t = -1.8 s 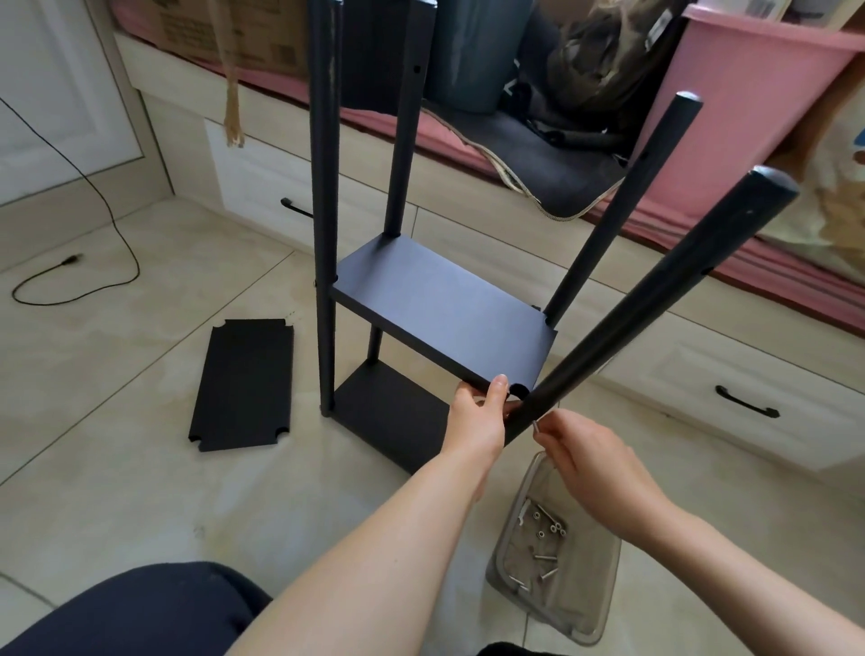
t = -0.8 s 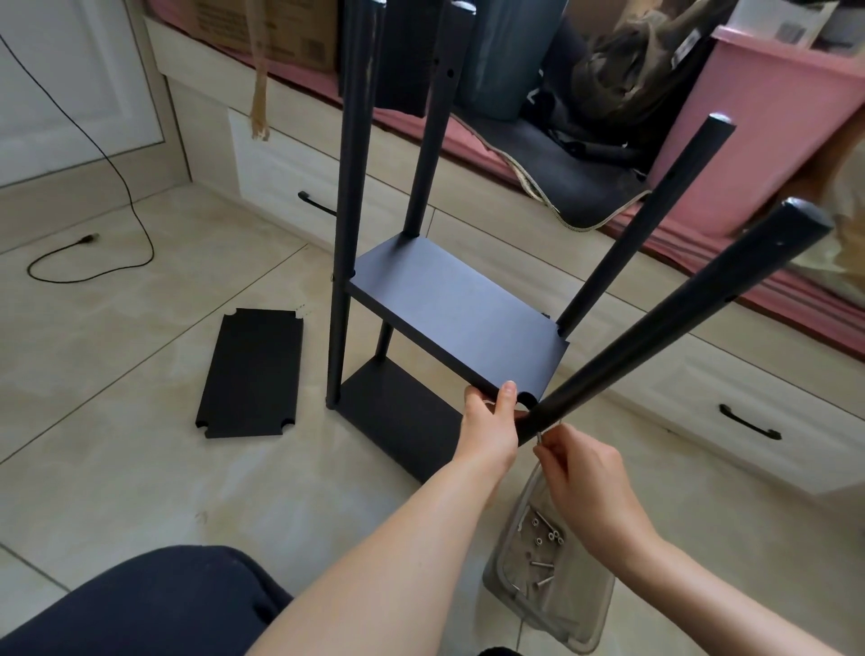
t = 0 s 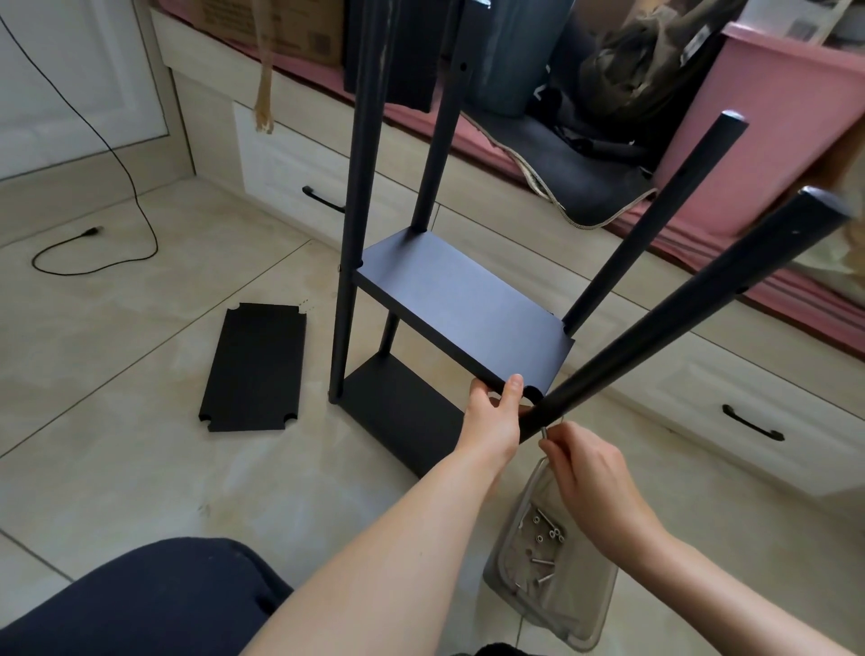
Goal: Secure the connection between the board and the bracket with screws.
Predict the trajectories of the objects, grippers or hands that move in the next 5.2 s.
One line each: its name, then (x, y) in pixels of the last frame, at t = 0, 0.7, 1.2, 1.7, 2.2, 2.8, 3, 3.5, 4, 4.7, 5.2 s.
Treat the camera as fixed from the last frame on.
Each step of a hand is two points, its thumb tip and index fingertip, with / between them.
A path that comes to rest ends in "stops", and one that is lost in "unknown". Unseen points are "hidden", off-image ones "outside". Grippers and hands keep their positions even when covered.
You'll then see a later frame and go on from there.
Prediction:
black metal shelf rack: (462, 310) (463, 315) (464, 315) (464, 313) (464, 314) (468, 309) (468, 310) (462, 312) (460, 308) (459, 304) (480, 308)
left hand: (514, 372)/(509, 379) (514, 377)/(515, 383) (514, 381)/(521, 392) (515, 378)/(520, 390) (512, 382)/(515, 397) (515, 374)/(522, 387) (516, 375)/(525, 387) (515, 383)/(513, 406) (520, 433)/(532, 361) (523, 417)/(537, 358) (521, 414)/(536, 358)
right hand: (544, 441)/(549, 458) (538, 441)/(546, 416) (536, 432)/(540, 412) (541, 429)/(543, 405) (530, 426)/(538, 409) (531, 422)/(535, 404) (531, 419)/(546, 396) (524, 429)/(533, 366) (522, 425)/(566, 357) (532, 379)/(522, 384) (559, 416)/(547, 409)

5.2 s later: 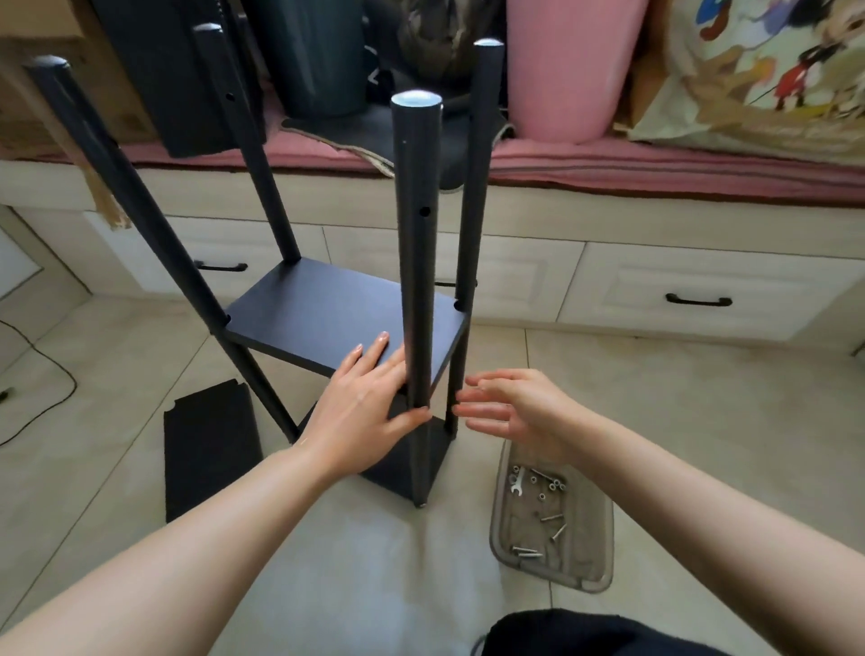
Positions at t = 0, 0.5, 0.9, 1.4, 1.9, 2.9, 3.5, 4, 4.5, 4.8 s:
black metal shelf rack: (349, 322) (359, 320) (376, 319) (375, 321) (364, 318) (305, 327) (119, 375) outside outside outside
left hand: (430, 405)/(427, 344) (433, 403)/(429, 342) (435, 402)/(429, 338) (438, 394)/(427, 336) (439, 395)/(431, 336) (384, 389)/(376, 325) (174, 389)/(165, 342) outside outside outside
right hand: (479, 388)/(468, 385) (545, 499)/(539, 508) (550, 498)/(547, 497) (554, 488)/(550, 492) (511, 430)/(503, 432) (404, 394)/(393, 411) (279, 384)/(277, 407) (115, 438)/(129, 455) (120, 504)/(140, 522) (111, 534)/(129, 550)

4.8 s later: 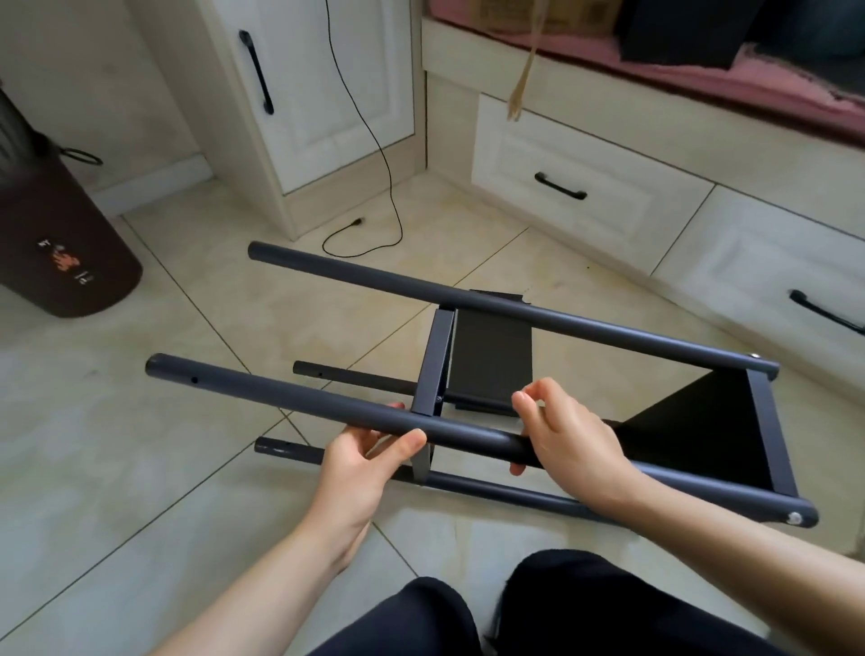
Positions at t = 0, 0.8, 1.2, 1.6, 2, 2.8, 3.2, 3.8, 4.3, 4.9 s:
black metal shelf rack: (432, 385) (426, 423) (433, 401) (435, 403) (438, 397) (435, 383) (435, 380) stops
left hand: (423, 442)/(406, 413) (426, 470)/(413, 450) (432, 430)/(384, 478) (434, 445)/(421, 357) (430, 450)/(461, 369) (432, 447)/(447, 381) (430, 447)/(441, 382) (436, 445)/(452, 381) stops
right hand: (519, 391)/(518, 410) (514, 406)/(518, 420) (518, 381)/(522, 394) (511, 387)/(517, 404) (464, 372)/(461, 399) (436, 413)/(439, 421) (431, 414)/(437, 416) (429, 414)/(438, 418) (428, 422)/(439, 426) (429, 421)/(432, 427)

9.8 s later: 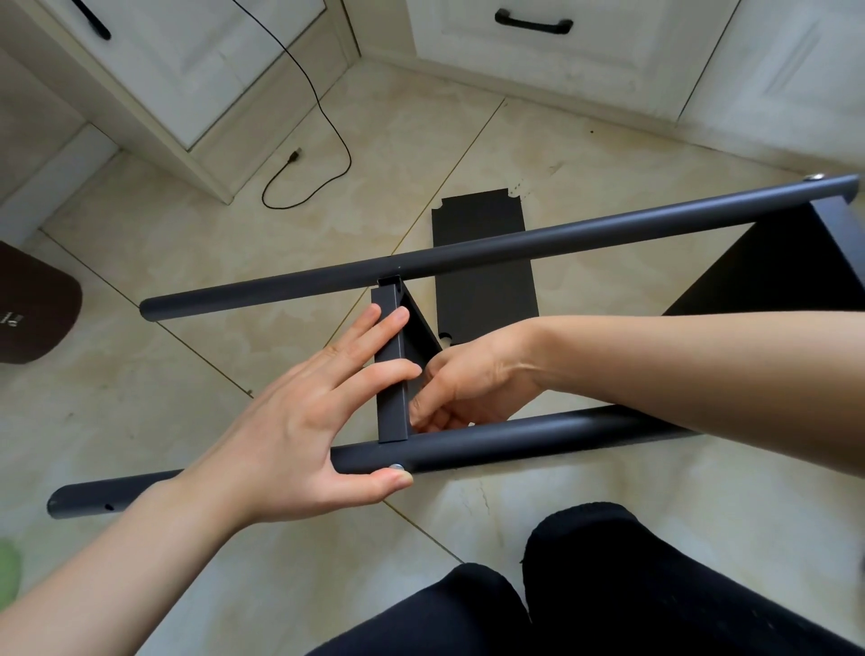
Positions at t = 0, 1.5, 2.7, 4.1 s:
black metal shelf rack: (393, 371) (405, 376) outside outside
silver screw: (396, 467) (400, 442) (743, 118) hidden
left hand: (411, 475)/(420, 372) (340, 435)/(355, 432) outside (770, 334)/(798, 271)
right hand: (405, 424)/(409, 435) (470, 243)/(468, 240) outside outside

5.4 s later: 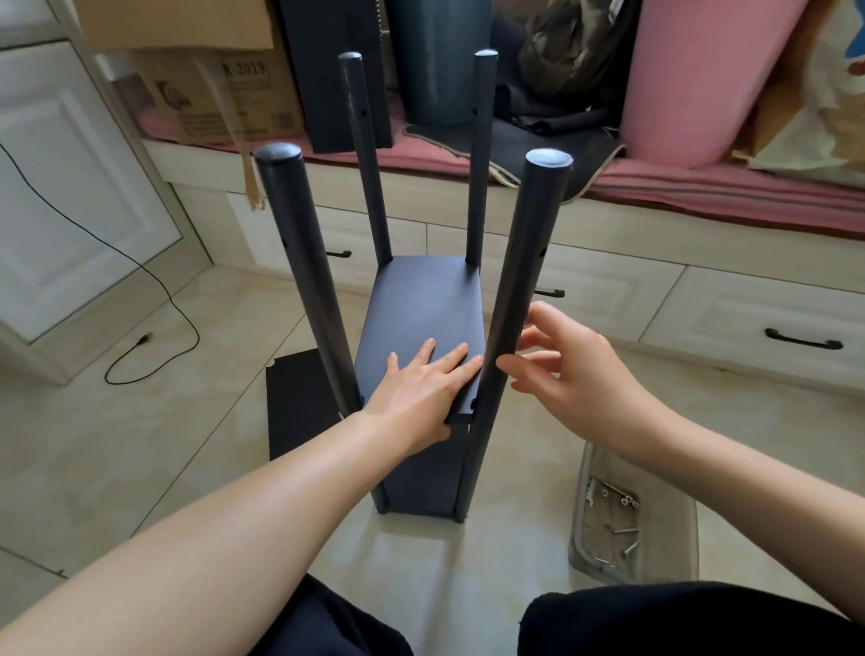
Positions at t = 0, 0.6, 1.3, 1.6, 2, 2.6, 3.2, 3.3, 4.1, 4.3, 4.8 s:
black metal shelf rack: (423, 333) (424, 333) (426, 330) (425, 330) (425, 328) (441, 321) (452, 322) (452, 322) (449, 323) (448, 325) (438, 319)
silver screw: hidden hidden hidden hidden hidden (605, 553) hidden hidden hidden (603, 498) (533, 411)
left hand: (438, 419)/(479, 350) (460, 424)/(479, 355) (448, 412)/(478, 354) (461, 436)/(479, 355) (496, 424)/(478, 347) (503, 404)/(494, 328) (500, 407)/(496, 332) (499, 407)/(495, 332) (502, 405)/(492, 332) (509, 403)/(494, 330) (509, 401)/(491, 329)
right hand: (500, 357)/(495, 334) (496, 354)/(491, 323) (492, 350)/(488, 316) (490, 350)/(492, 318) (491, 347)/(488, 317) (616, 491)/(612, 493) (591, 551)/(589, 545) (587, 550)/(586, 542) (601, 527)/(596, 524) (605, 502)/(612, 502) (530, 430)/(542, 425)

